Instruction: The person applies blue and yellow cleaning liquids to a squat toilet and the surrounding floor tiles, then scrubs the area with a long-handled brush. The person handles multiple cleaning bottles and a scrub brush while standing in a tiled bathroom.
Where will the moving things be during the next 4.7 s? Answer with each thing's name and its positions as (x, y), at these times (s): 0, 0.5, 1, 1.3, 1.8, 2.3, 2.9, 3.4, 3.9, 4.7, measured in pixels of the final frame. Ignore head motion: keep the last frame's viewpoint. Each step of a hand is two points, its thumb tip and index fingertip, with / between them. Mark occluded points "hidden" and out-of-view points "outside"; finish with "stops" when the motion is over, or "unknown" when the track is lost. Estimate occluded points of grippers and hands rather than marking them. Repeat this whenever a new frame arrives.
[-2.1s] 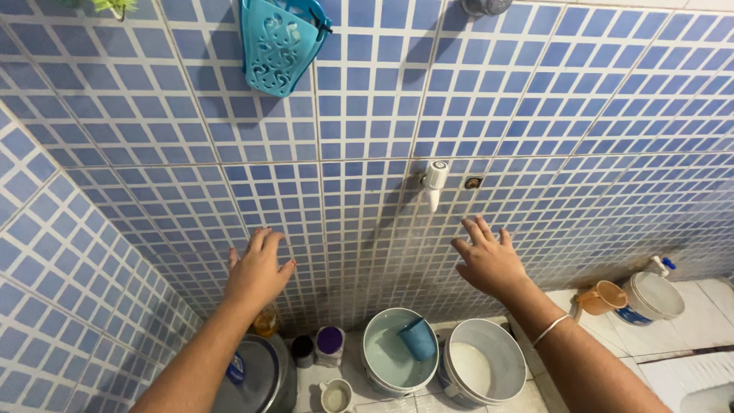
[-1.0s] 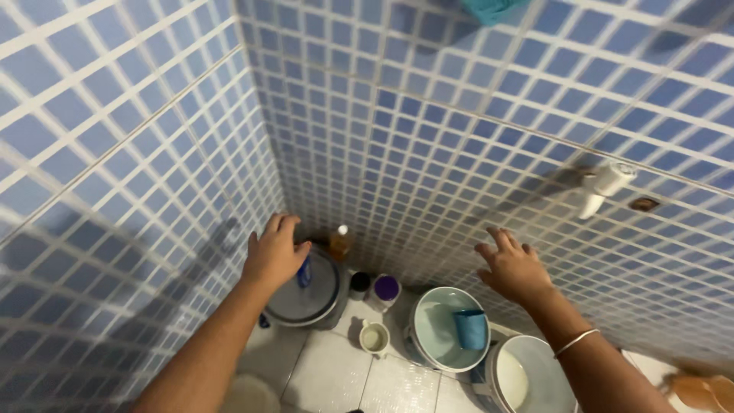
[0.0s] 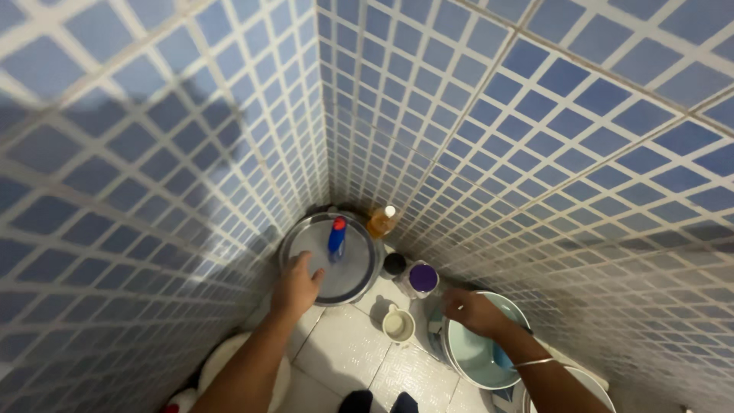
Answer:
blue toilet cleaner bottle: (336, 239) (335, 222) (341, 221) (347, 223) (456, 242) (566, 321) outside outside outside outside
red bottle cap: (339, 224) (335, 211) (367, 217) (396, 222) (457, 233) (594, 303) outside outside outside outside
left hand: (322, 269)/(308, 252) (338, 226)/(326, 209) (338, 223)/(338, 219) (334, 226)/(341, 220) (436, 243)/(440, 240) (591, 304)/(603, 289) outside outside outside outside
right hand: (446, 313)/(444, 300) (454, 320)/(454, 315) (455, 316)/(456, 312) (453, 320)/(454, 316) (428, 283)/(455, 248) (551, 328)/(552, 307) outside outside outside outside

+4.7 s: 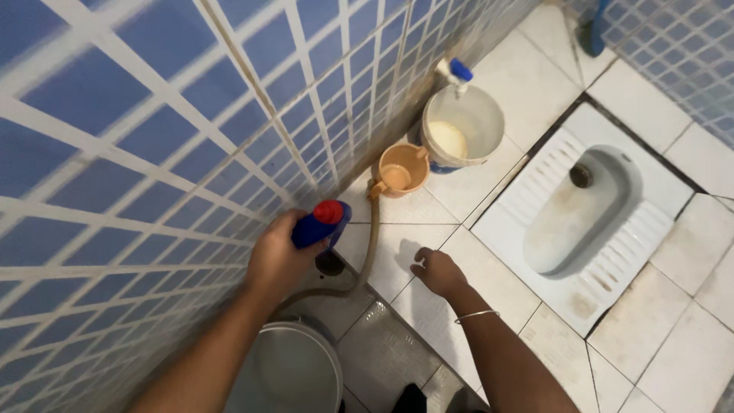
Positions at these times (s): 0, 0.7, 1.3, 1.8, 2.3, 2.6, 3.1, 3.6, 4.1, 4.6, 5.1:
blue toilet cleaner bottle: (320, 228) (331, 239) (331, 252) (353, 263) (403, 291) (438, 320) outside outside outside outside hidden
red bottle cap: (328, 212) (340, 225) (338, 240) (360, 251) (408, 270) (448, 291) (357, 375) outside outside outside hidden
beige rubber hose: (360, 282) (361, 281) (385, 309) (439, 342) (460, 378) (471, 408) outside outside outside outside outside
orange plastic mug: (401, 170) (401, 170) (412, 197) stops
left hand: (326, 241)/(305, 214) (333, 254)/(319, 229) (336, 263)/(320, 240) (358, 277)/(342, 252) (408, 306)/(396, 278) (441, 339)/(430, 302) outside/(338, 393) outside outside outside unknown
right hand: (412, 267)/(418, 259) (368, 261)/(369, 242) (405, 274)/(411, 247) (509, 316)/(528, 308) outside outside outside (561, 325)/(545, 318) (243, 384)/(228, 389) outside outside

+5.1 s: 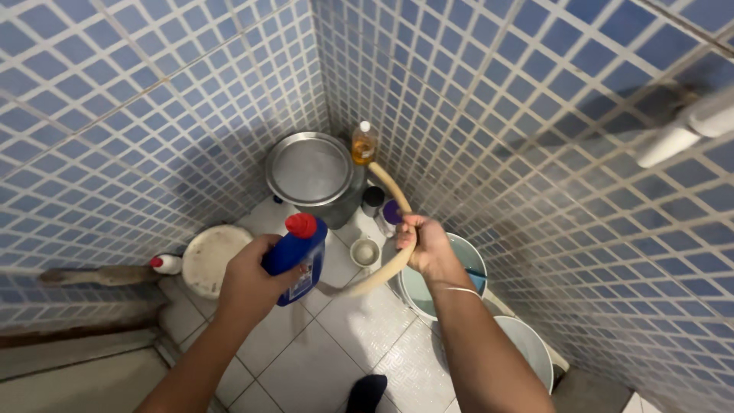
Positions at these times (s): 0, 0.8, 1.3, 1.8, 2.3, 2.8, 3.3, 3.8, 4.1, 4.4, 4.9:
blue toilet cleaner bottle: (297, 259) (384, 260) (614, 381) outside outside outside outside outside (636, 391) (480, 349) (295, 380)
red bottle cap: (300, 225) (399, 237) (636, 367) outside outside outside outside outside (647, 372) (486, 325) (290, 354)
beige rubber hose: (369, 283) (275, 269) stops
orange plastic mug: outside outside outside outside outside outside outside outside outside outside (423, 344)
small white bucket with blue label: outside outside outside outside outside outside outside outside outside (525, 379) (391, 288)
left hand: (304, 268)/(284, 244) (387, 272)/(378, 246) (616, 396)/(611, 362) outside outside outside outside outside (644, 405)/(626, 372) (490, 363)/(469, 337) (304, 389)/(282, 376)
right hand: (405, 217)/(403, 218) (505, 340)/(499, 341) outside outside outside outside outside outside outside outside/(550, 410) (416, 322)/(415, 309)

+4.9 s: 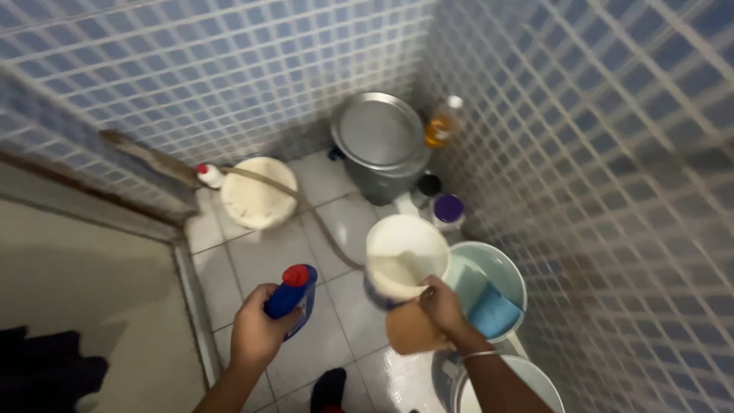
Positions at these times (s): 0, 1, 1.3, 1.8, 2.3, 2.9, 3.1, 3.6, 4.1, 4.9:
blue toilet cleaner bottle: (294, 299) (271, 148) (272, 147) (293, 131) (344, 130) outside outside outside outside outside
red bottle cap: (296, 275) (278, 137) (278, 135) (301, 120) (356, 105) outside outside outside outside outside
orange plastic mug: (415, 327) (390, 191) (394, 208) (377, 172) (352, 160) (352, 160) (352, 160) hidden hidden hidden
small white bucket with blue label: (405, 259) (388, 120) (355, 117) (355, 117) (355, 117) (355, 117) (355, 117) hidden hidden hidden
left hand: (299, 310)/(282, 292) (277, 158)/(265, 145) (277, 157)/(265, 144) (294, 143)/(284, 125) (348, 137)/(341, 122) outside outside outside outside outside
right hand: (418, 300)/(421, 288) (391, 156)/(399, 141) (387, 163)/(394, 139) (358, 158)/(364, 145) (373, 176)/(374, 148) outside outside outside outside outside

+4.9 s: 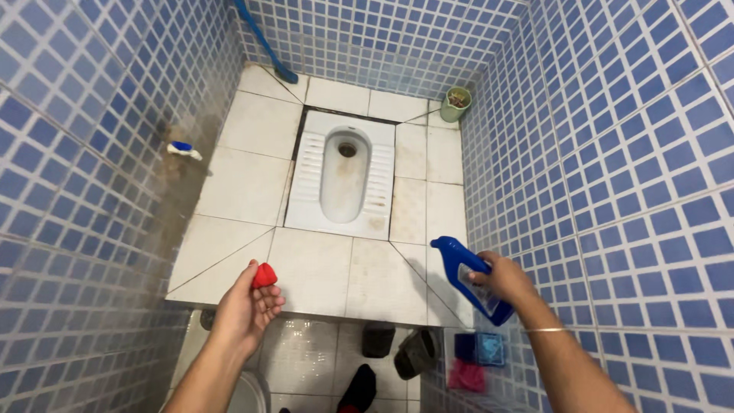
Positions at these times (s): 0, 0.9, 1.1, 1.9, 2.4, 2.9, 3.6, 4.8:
blue toilet cleaner bottle: (473, 279) (468, 199) (458, 173) (426, 140) (404, 106) (344, 143) (312, 55) (350, 42)
red bottle cap: (264, 275) (274, 259) (267, 261) (256, 197) (229, 148) (214, 150) (205, 149) (214, 154)
left hand: (253, 264)/(271, 280) (262, 249)/(280, 262) (256, 250)/(275, 263) (247, 188)/(263, 200) (221, 137)/(234, 153) (207, 139)/(221, 155) (197, 139)/(211, 154) (205, 145)/(219, 158)
right hand: (470, 279)/(478, 257) (470, 195)/(473, 189) (459, 170)/(466, 163) (427, 138)/(436, 133) (406, 104)/(419, 101) (346, 142)/(356, 138) (310, 51)/(326, 47) (353, 42)/(367, 38)

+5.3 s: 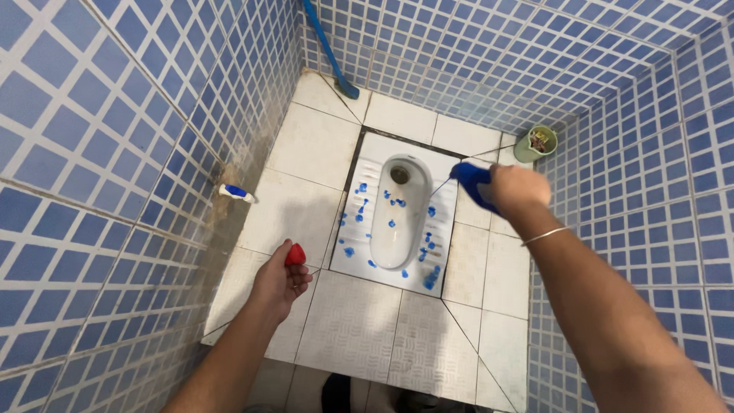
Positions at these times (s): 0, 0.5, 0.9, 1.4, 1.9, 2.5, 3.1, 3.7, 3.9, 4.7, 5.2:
blue toilet cleaner bottle: (479, 187) (469, 215) (512, 282) (616, 364) (640, 286) (618, 252) (544, 353) (453, 350) (471, 357) (343, 255) (394, 155)
red bottle cap: (295, 254) (294, 265) (319, 280) (393, 306) (404, 309) (389, 309) (379, 330) (305, 402) outside (202, 400) (208, 344)
left hand: (288, 242)/(299, 260) (287, 252)/(300, 269) (312, 268)/(325, 286) (389, 293)/(396, 312) (400, 295)/(408, 314) (384, 294)/(394, 312) (372, 317)/(383, 334) (293, 392)/(315, 407) outside (185, 391)/(213, 401) (194, 334)/(218, 347)
right hand: (483, 186)/(495, 180) (473, 214)/(489, 212) (517, 280)/(527, 273) (620, 362)/(636, 356) (646, 282)/(664, 282) (623, 249)/(636, 248) (549, 352)/(557, 349) (457, 352)/(470, 345) (472, 359)/(486, 350) (336, 252)/(358, 244) (390, 146)/(410, 142)

